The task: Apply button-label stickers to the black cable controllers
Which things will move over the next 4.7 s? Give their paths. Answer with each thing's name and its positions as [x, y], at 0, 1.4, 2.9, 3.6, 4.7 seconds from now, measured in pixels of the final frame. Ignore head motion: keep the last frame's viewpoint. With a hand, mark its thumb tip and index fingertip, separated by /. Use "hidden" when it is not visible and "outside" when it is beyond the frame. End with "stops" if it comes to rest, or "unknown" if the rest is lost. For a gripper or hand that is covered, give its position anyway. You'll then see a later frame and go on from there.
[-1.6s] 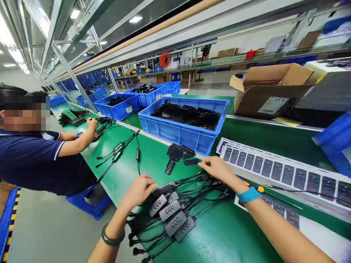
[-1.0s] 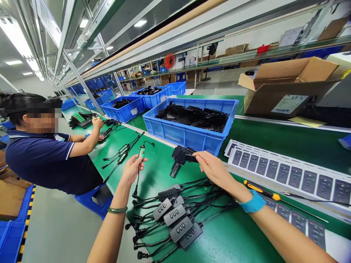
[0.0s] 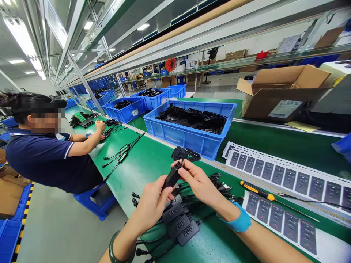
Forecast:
cable controller with green circuit board: [172, 178] [163, 210] hidden hidden hidden
black plastic controller cover: [173, 175] [163, 209] hidden hidden hidden
cable controller with green circuit board: [123, 157] [131, 160] [175, 184] [165, 192] [168, 195]
black plastic controller cover: hidden [194, 165] [176, 183] [165, 191] [168, 195]
left hand: [172, 187]/[177, 182] [135, 161]/[132, 155] [178, 195]/[182, 181] [162, 196]/[162, 191] [157, 186]/[156, 180]
right hand: [177, 168]/[172, 170] [193, 164]/[194, 168] [179, 172]/[175, 176] [194, 160]/[197, 168] [196, 156]/[194, 156]

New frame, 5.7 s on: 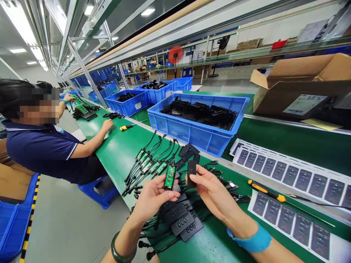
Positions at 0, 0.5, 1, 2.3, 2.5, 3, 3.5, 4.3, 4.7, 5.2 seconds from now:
cable controller with green circuit board: [170, 177] [173, 180] [178, 190] [171, 191] [171, 191] [171, 191] hidden hidden hidden hidden
black plastic controller cover: [192, 173] [178, 183] [179, 189] [171, 190] [171, 190] [171, 190] hidden hidden hidden hidden
cable controller with green circuit board: [161, 167] [161, 167] [161, 167] [162, 166] [162, 168] [165, 172] [171, 177] [175, 181] [170, 170] [168, 181]
black plastic controller cover: hidden hidden hidden [200, 156] [202, 152] [178, 173] [183, 177] [175, 179] [170, 169] [168, 179]
left hand: [179, 193]/[177, 178] [186, 199]/[185, 184] [178, 199]/[184, 196] [160, 174]/[156, 169] [159, 173]/[157, 169] [169, 180]/[169, 174] [180, 194]/[180, 179] [176, 192]/[180, 184] [163, 178]/[167, 170] [161, 177]/[161, 182]
right hand: [188, 174]/[188, 172] [180, 180]/[181, 174] [184, 177]/[179, 181] [199, 159]/[200, 155] [204, 153]/[200, 151] [184, 172]/[183, 172] [188, 173]/[184, 171] [179, 172]/[178, 175] [195, 153]/[192, 155] [197, 158]/[209, 171]

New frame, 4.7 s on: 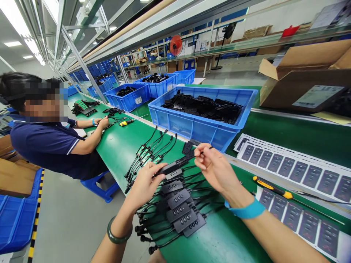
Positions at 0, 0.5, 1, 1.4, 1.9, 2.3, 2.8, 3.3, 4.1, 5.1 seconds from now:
cable controller with green circuit board: [172, 167] [170, 177] [168, 176] [168, 176] hidden hidden hidden hidden hidden hidden
black plastic controller cover: [172, 166] [170, 175] [168, 175] [168, 175] hidden hidden hidden hidden hidden hidden
cable controller with green circuit board: [157, 160] [157, 160] [158, 162] [163, 163] [168, 167] [170, 169] [168, 168] [168, 179] [167, 179] hidden
black plastic controller cover: hidden hidden [193, 150] [189, 158] [171, 169] [170, 167] [168, 167] [168, 178] [167, 178] hidden
cable controller with green circuit board: hidden hidden hidden hidden [148, 162] [148, 162] [148, 162] [148, 162] [152, 161] [166, 172]
black plastic controller cover: hidden hidden hidden hidden hidden hidden hidden [179, 162] [176, 160] [167, 172]
left hand: [165, 174]/[168, 166] [162, 174]/[162, 178] [154, 169]/[152, 167] [160, 171]/[158, 162] [172, 182]/[169, 168] [169, 177]/[169, 167] [162, 175]/[165, 170] [160, 179]/[161, 179] [151, 169]/[150, 162] [165, 181]/[166, 169]
right hand: [200, 149]/[196, 151] [200, 153]/[212, 167] [195, 154]/[194, 157] [192, 154]/[191, 149] [174, 165]/[180, 163] [176, 161]/[173, 158] [186, 158]/[183, 157] [195, 157]/[208, 167] [185, 155]/[179, 153] [173, 162]/[174, 160]

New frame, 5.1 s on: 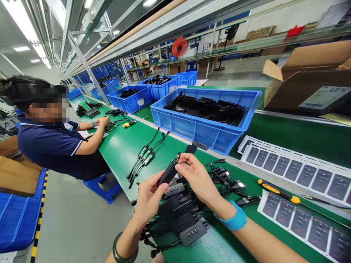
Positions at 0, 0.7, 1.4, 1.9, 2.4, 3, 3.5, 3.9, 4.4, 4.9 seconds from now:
cable controller with green circuit board: [168, 174] [168, 181] [170, 186] [170, 186] hidden hidden hidden hidden hidden hidden
black plastic controller cover: [169, 174] [168, 180] [170, 185] [170, 185] hidden hidden hidden hidden hidden hidden
cable controller with green circuit board: [148, 159] [148, 159] [150, 160] [161, 162] [165, 171] [169, 188] [169, 185] [169, 185] hidden hidden
black plastic controller cover: hidden [187, 162] [183, 158] [171, 166] [165, 170] [169, 186] [169, 184] [169, 184] hidden hidden
cable controller with green circuit board: hidden hidden [147, 153] [147, 153] [147, 153] [147, 153] [147, 153] [146, 156] [160, 160] [166, 168]
black plastic controller cover: hidden hidden hidden hidden hidden [189, 151] [189, 153] [190, 153] [173, 161] [168, 168]
left hand: [168, 183]/[168, 171] [165, 185]/[165, 183] [150, 164]/[148, 161] [162, 172]/[162, 161] [164, 177]/[165, 168] [161, 191]/[165, 185] [146, 164]/[143, 159] [148, 160]/[146, 157] [165, 173]/[161, 159] [175, 187]/[169, 163]
right hand: [176, 164]/[176, 162] [211, 144]/[211, 152] [188, 160]/[183, 158] [175, 159]/[176, 157] [171, 162]/[171, 157] [204, 144]/[205, 152] [194, 155]/[188, 149] [195, 154]/[191, 155] [179, 153]/[181, 154] [173, 160]/[177, 162]

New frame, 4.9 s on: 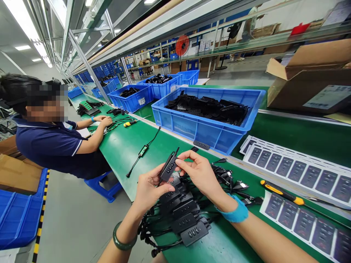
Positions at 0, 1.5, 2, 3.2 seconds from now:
cable controller with green circuit board: [167, 168] [169, 185] stops
black plastic controller cover: [169, 167] [169, 184] stops
cable controller with green circuit board: [143, 150] [144, 150] [149, 151] [165, 165]
black plastic controller cover: [194, 150] hidden [182, 150] [164, 164]
left hand: [176, 187]/[171, 162] [145, 155]/[142, 151] [149, 160]/[149, 153] [159, 170]/[163, 163]

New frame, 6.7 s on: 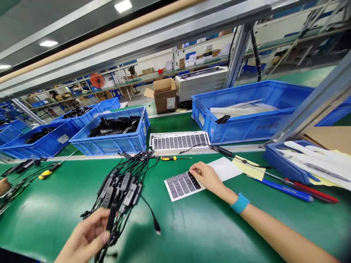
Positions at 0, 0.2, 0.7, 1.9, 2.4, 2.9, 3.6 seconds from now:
assembled black cable controller: hidden [127, 186] [132, 195] [180, 194] [183, 197] stops
partly used white sticker sheet: [203, 178] [202, 179] [200, 179] [195, 177] stops
black button-label sticker: [194, 180] [192, 181] [216, 162] [189, 193] [184, 197] stops
right hand: [192, 170]/[190, 173] [191, 171]/[190, 174] [221, 159]/[220, 161] [186, 181]/[189, 182] [182, 186]/[184, 186] stops

